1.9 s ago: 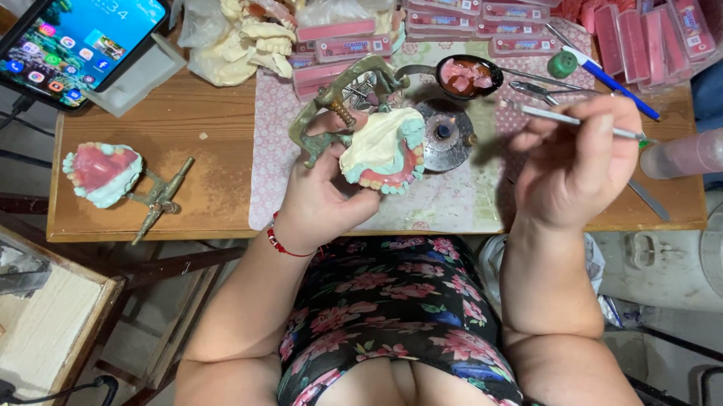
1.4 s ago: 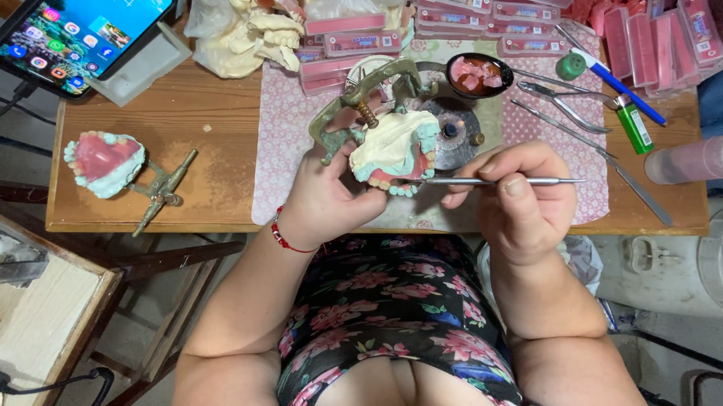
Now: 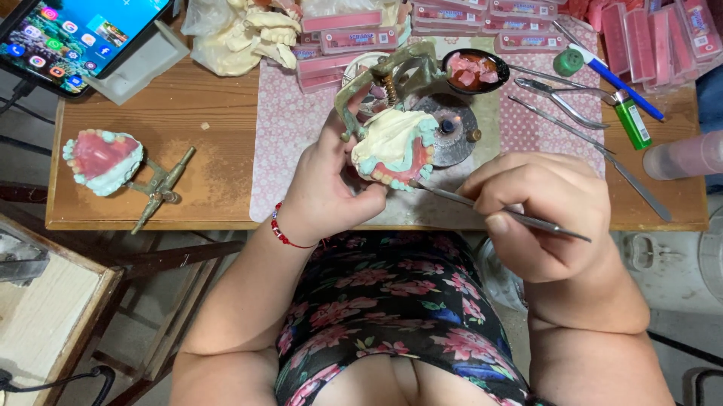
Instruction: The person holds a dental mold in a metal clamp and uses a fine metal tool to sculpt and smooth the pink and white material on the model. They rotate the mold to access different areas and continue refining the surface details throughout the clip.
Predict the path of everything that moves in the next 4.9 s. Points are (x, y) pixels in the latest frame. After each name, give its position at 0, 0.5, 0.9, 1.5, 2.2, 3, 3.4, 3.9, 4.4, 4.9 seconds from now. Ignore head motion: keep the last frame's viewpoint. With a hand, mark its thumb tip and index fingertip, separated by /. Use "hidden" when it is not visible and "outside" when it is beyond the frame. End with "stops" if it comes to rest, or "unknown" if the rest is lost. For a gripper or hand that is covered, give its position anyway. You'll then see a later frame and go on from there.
dental mold in metal articulator frame: (391, 132) (388, 131) (388, 131) (388, 131) (386, 130) (385, 128) (385, 129) (385, 130) (394, 147) (399, 141)
thin metal wax carving tool: (499, 211) (505, 213) (500, 217) (504, 217) (599, 155) (542, 189) (510, 207) (544, 160) (506, 179) (471, 196)
left hand: (378, 182)/(363, 89) (377, 184)/(363, 82) (376, 183)/(362, 83) (378, 183)/(363, 80) (379, 183)/(352, 89) (375, 181)/(357, 90) (374, 180)/(357, 89) (377, 182)/(357, 91) (380, 199)/(367, 121) (414, 212)/(364, 96)
right hand: (490, 207)/(482, 216) (490, 207)/(484, 206) (491, 218)/(476, 213) (496, 214)/(484, 209) (620, 147)/(588, 141) (565, 189)/(538, 183) (530, 210)/(503, 201) (546, 189)/(541, 164) (424, 205)/(460, 193) (411, 207)/(465, 188)

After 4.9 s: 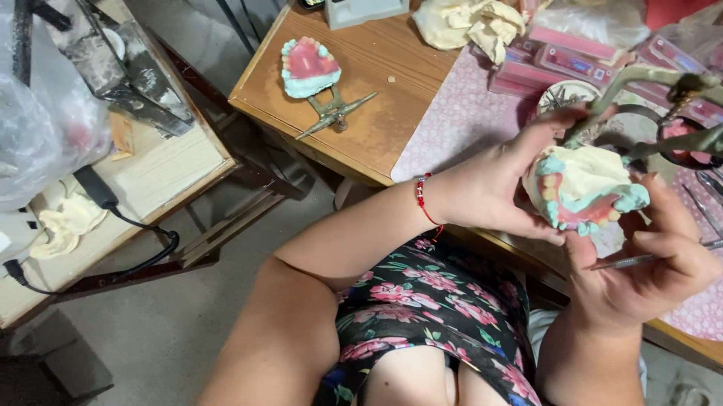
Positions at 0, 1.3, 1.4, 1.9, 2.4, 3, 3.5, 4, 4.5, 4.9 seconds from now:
dental mold in metal articulator frame: (594, 171) (572, 153) (573, 156) (580, 168) (586, 168) (585, 168) (580, 161) (578, 147) (576, 149) (581, 151)
thin metal wax carving tool: (655, 256) outside outside outside outside outside outside (716, 231) outside outside
left hand: (558, 244)/(579, 116) (554, 209)/(551, 102) (553, 212)/(551, 104) (544, 214)/(578, 110) (550, 213)/(591, 109) (548, 216)/(594, 112) (557, 216)/(571, 106) (569, 207)/(556, 107) (565, 210)/(557, 108) (574, 210)/(565, 111)
right hand: (572, 237)/(649, 246) outside outside outside/(711, 228) outside outside/(704, 251) outside outside/(710, 218) outside/(721, 220) outside/(721, 220)

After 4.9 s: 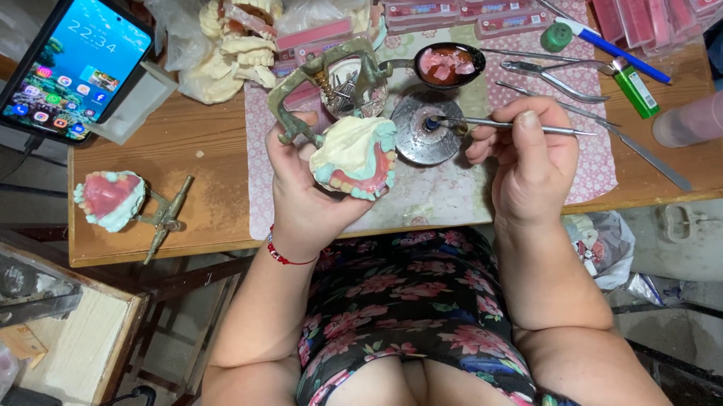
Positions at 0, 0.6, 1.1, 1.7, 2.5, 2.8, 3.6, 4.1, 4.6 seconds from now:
thin metal wax carving tool: (515, 126) (515, 126) (515, 127) (525, 140) (462, 234) (460, 239) (478, 207) (562, 89) (546, 82)
right hand: (525, 111)/(505, 115) (526, 111)/(508, 114) (524, 112)/(506, 117) (537, 129)/(516, 129) (449, 229)/(437, 218) (446, 236)/(439, 224) (466, 202)/(460, 198) (577, 72)/(561, 72) (551, 62)/(531, 71)

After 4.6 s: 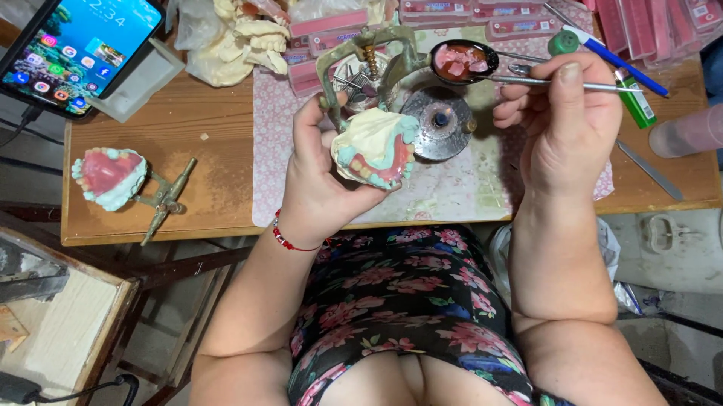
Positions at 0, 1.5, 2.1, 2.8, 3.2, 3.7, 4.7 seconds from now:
thin metal wax carving tool: (561, 83) (507, 173) (522, 181) (512, 194) (492, 185) (563, 129) (526, 147)
left hand: (396, 182)/(336, 98) (390, 184)/(337, 100) (391, 183)/(334, 101) (391, 184)/(330, 101) (393, 184)/(334, 98) (394, 188)/(333, 99) (406, 203)/(351, 118)
right hand: (569, 63)/(546, 72) (506, 168)/(488, 166) (523, 176)/(496, 170) (527, 202)/(491, 183) (495, 187)/(462, 175) (579, 119)/(543, 113) (541, 139)/(511, 137)

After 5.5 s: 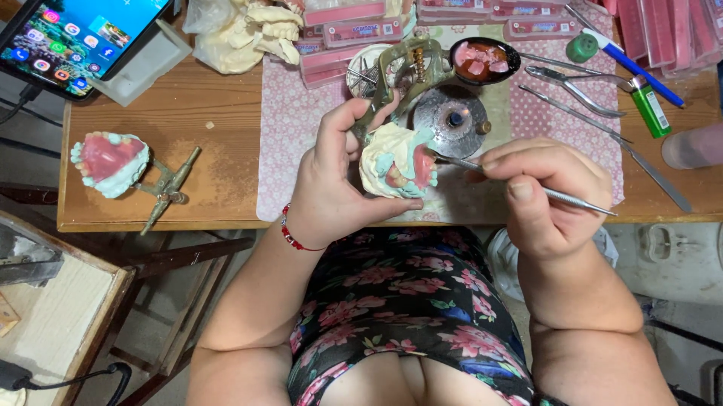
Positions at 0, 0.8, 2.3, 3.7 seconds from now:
dental mold in metal articulator frame: (393, 141) (394, 143) (409, 143) (410, 148)
thin metal wax carving tool: (523, 184) (523, 170) (530, 139) (517, 176)
left hand: (418, 209)/(368, 112) (417, 209)/(369, 107) (417, 206)/(398, 109) (423, 201)/(410, 112)
right hand: (519, 176)/(492, 169) (522, 168)/(495, 155) (543, 128)/(517, 132) (498, 169)/(483, 170)

